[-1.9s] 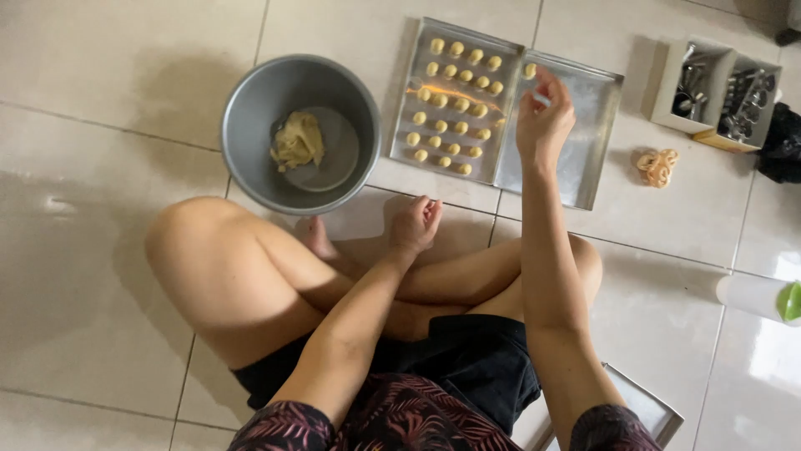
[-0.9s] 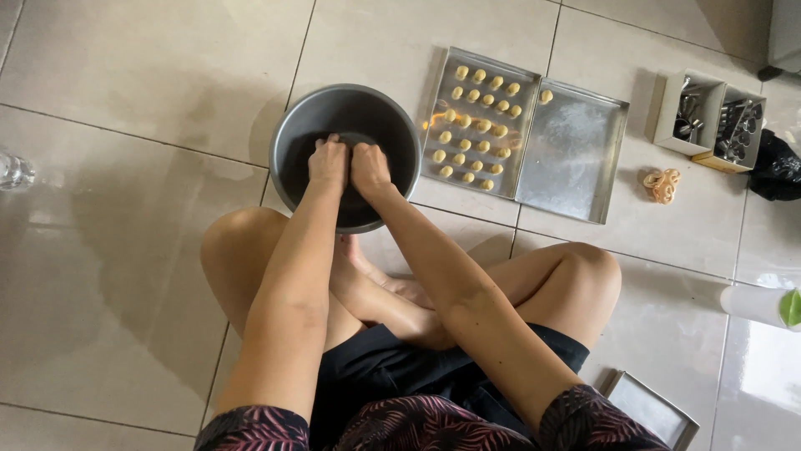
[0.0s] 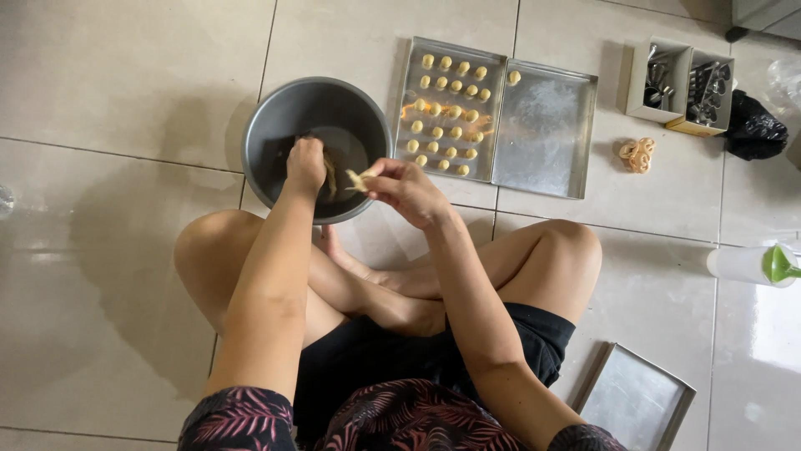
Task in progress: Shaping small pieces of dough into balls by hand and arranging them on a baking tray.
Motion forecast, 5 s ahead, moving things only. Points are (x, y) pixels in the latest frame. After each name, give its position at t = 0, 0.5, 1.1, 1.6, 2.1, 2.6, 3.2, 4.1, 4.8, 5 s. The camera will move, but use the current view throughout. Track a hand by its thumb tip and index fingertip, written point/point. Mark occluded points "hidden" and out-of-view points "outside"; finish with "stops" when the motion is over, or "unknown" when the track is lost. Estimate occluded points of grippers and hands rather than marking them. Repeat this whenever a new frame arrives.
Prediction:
small yellow dough ball: (357, 182) (439, 186) (457, 219) (475, 227) (439, 242) (434, 240) hidden hidden (452, 252) hidden
left hand: (307, 155)/(317, 157) (436, 185)/(435, 177) (453, 229)/(450, 213) (438, 254)/(417, 195) (422, 189)/(479, 164) (402, 179)/(474, 153) (431, 290)/(466, 149) (419, 217)/(491, 165) (401, 162)/(496, 137) (404, 171)/(485, 153)
right hand: (366, 184)/(366, 178) (429, 189)/(439, 175) (456, 222)/(463, 215) (482, 227)/(484, 214) (441, 276)/(437, 250) (428, 277)/(429, 268) (403, 307)/(406, 199) (397, 360)/(383, 216) (447, 261)/(454, 246) (448, 260)/(433, 237)

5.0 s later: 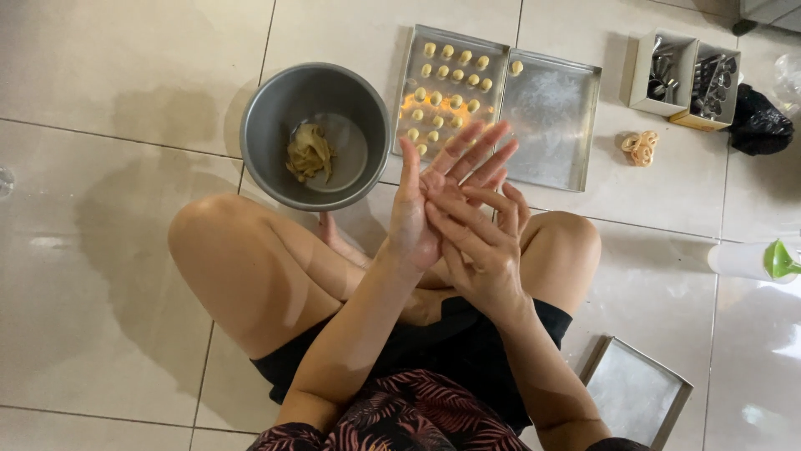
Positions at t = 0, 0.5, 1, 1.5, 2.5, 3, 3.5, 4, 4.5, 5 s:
small yellow dough ball: hidden hidden hidden hidden hidden (442, 221) (463, 218) (439, 222) (447, 211) (454, 208)
left hand: (397, 142)/(479, 124) (426, 235)/(468, 113) (381, 145)/(471, 120) (408, 215)/(465, 139) (399, 156)/(457, 113) (412, 140)/(491, 130) (401, 135)/(495, 109) (390, 135)/(481, 111) (398, 141)/(492, 121) (429, 146)/(499, 130)
right hand: (441, 234)/(426, 210) (412, 250)/(443, 101) (405, 262)/(415, 133) (402, 271)/(419, 127) (390, 264)/(414, 124) (504, 267)/(462, 125) (452, 222)/(471, 227) (454, 237)/(468, 217) (442, 230)/(450, 205) (455, 220)/(458, 203)

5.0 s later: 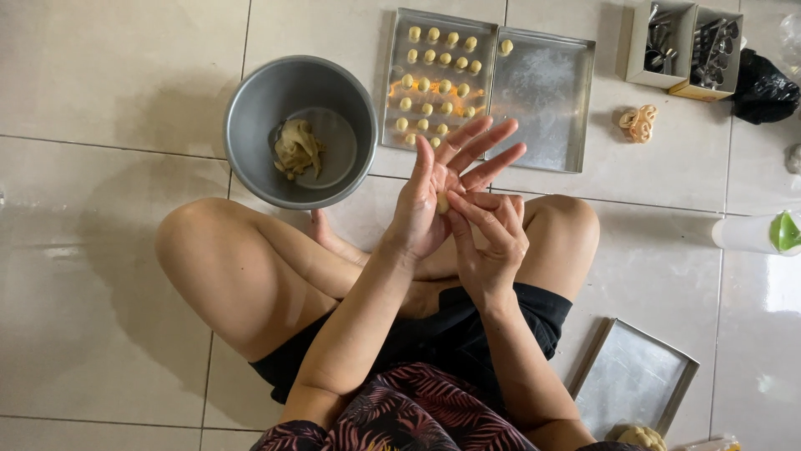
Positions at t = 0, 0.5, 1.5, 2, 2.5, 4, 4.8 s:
small yellow dough ball: (443, 202) (444, 204) (521, 56) stops
large lump of yellow dough: (297, 148) (297, 148) (297, 148) (297, 148) (297, 148) (326, 147) (258, 172)
left hand: (415, 140)/(486, 120) (389, 139)/(484, 116) (226, 157)/(276, 118) (217, 167)/(256, 127) (356, 173)/(363, 163) (319, 145)/(326, 151) (366, 163)/(370, 145)
right hand: (447, 213)/(448, 197) (438, 213)/(451, 185) (519, 66)/(522, 49) (550, 82)/(566, 59) (456, 171)/(453, 165) (333, 143)/(336, 141) (376, 142)/(382, 132)

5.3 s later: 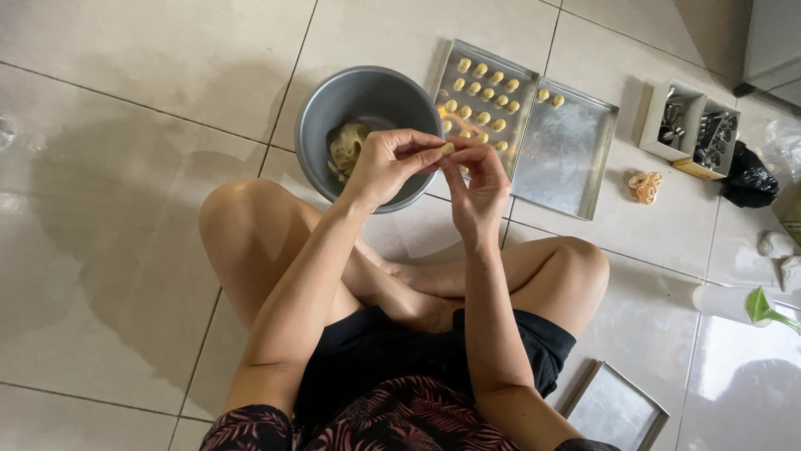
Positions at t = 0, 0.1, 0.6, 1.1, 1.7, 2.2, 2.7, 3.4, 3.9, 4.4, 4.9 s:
small yellow dough ball: (447, 149) (448, 150) (453, 144) (451, 147) (482, 141) (469, 146) (459, 152) (455, 144) (464, 152) (456, 154) (464, 157)
left hand: (443, 154)/(442, 142) (444, 154)/(440, 135) (445, 142)/(443, 140) (445, 147)/(441, 132) (433, 163)/(430, 155) (394, 160)/(397, 157) (383, 152)/(392, 140) (459, 153)/(449, 140) (461, 157)/(462, 139) (466, 166)/(460, 142) (471, 169)/(469, 147)
right hand: (439, 156)/(447, 154) (441, 155)/(461, 142) (441, 148)/(459, 131) (441, 150)/(448, 135) (483, 134)/(486, 131) (468, 154)/(479, 138) (449, 163)/(464, 146) (453, 162)/(464, 145) (468, 162)/(475, 148) (467, 157)/(464, 147) (475, 155)/(475, 154)

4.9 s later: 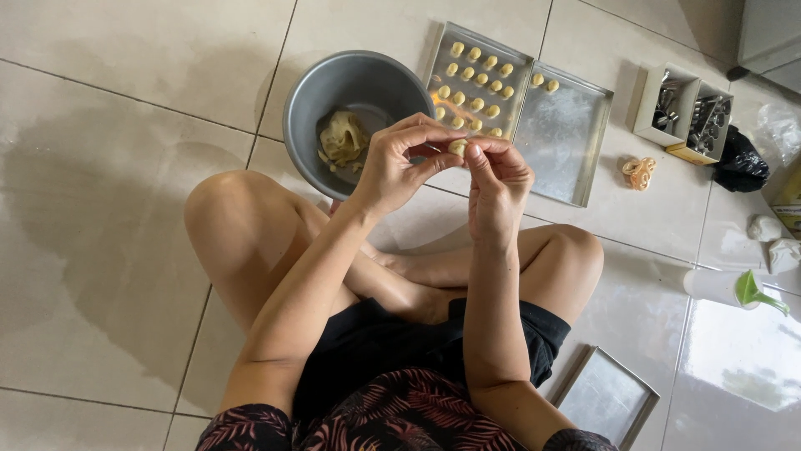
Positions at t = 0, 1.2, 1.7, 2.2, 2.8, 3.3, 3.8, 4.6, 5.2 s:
small yellow dough ball: (458, 148) (481, 134) (460, 147) (456, 148) (452, 148) (451, 149) (463, 145) (461, 146) (454, 140)
left hand: (465, 160)/(464, 137) (466, 162)/(478, 141) (462, 157)/(461, 135) (458, 154)/(454, 144) (448, 140)/(447, 134) (445, 143)/(447, 144) (453, 144)/(455, 146) (460, 152)/(459, 141) (449, 143)/(450, 140)
right hand: (469, 145)/(470, 144) (482, 143)/(491, 134) (472, 150)/(473, 147) (464, 155)/(465, 150) (460, 150)/(467, 140) (463, 151)/(463, 146) (474, 150)/(478, 143) (478, 142)/(477, 146) (457, 151)/(465, 131)

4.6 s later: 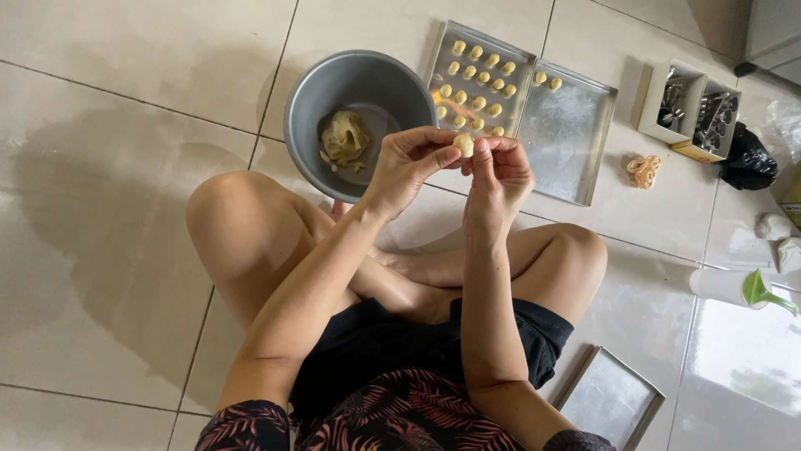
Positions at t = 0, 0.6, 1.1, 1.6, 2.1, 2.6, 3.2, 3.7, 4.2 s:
small yellow dough ball: (463, 145) (456, 139) (472, 152) (466, 145) (451, 183) hidden hidden hidden (456, 190)
left hand: (462, 151)/(461, 140) (452, 142)/(452, 138) (457, 149)/(467, 160) (462, 155)/(457, 153) (456, 117)/(498, 80) (393, 123)/(496, 89) (427, 160)/(509, 114) (415, 131)/(507, 122) (414, 103)/(507, 80)
right hand: (481, 141)/(480, 145) (459, 150)/(467, 130) (485, 155)/(495, 145) (471, 155)/(475, 147) (532, 182)/(549, 88) (393, 292)/(379, 176) (407, 294)/(389, 170) (408, 271)/(405, 136) (565, 181)/(542, 85)

